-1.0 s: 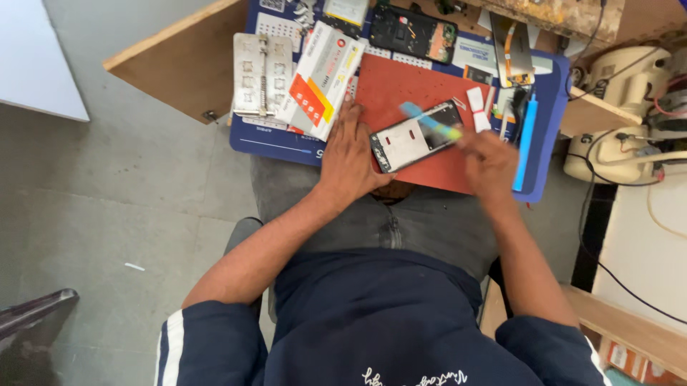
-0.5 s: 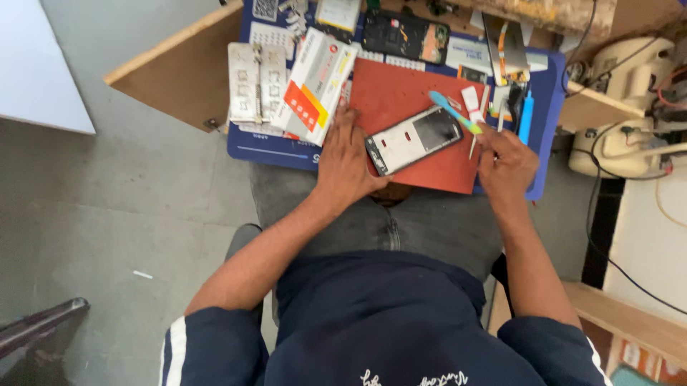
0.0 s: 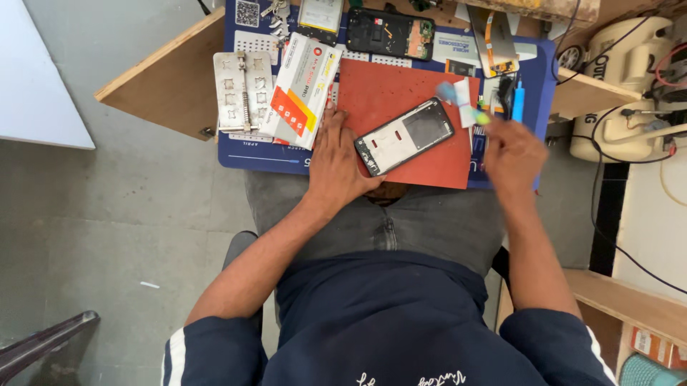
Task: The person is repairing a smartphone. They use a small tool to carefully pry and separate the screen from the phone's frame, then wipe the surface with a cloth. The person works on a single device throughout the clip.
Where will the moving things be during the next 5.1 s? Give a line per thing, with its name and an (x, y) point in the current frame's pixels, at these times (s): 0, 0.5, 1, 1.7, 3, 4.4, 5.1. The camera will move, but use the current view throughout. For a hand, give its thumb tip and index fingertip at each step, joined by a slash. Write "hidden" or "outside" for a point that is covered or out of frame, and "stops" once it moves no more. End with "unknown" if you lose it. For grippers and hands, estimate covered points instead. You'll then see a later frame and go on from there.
blue and green toothbrush: (472, 112) (468, 115) (420, 137) (421, 138) (473, 75) (481, 95) (481, 95)
folded white cloth: (465, 104) (493, 92) stops
left hand: (378, 170)/(352, 137) (375, 170)/(349, 134) (374, 172)/(349, 137) (376, 171)/(351, 136) (382, 190)/(352, 145) stops
right hand: (483, 138)/(474, 132) (485, 136)/(478, 128) (450, 146)/(436, 138) (457, 145)/(440, 136) (447, 105)/(451, 101) (400, 134)/(397, 126) (389, 139)/(393, 137)

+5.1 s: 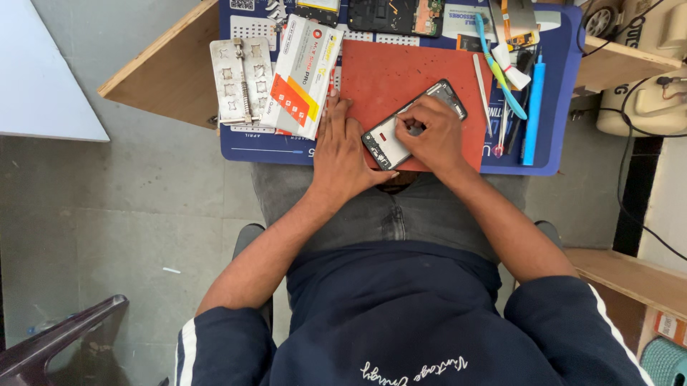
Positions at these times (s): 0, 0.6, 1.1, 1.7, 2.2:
left hand: (392, 171)/(359, 131) (392, 171)/(359, 126) (393, 170)/(360, 124) (393, 183)/(359, 131) (390, 117)/(364, 52)

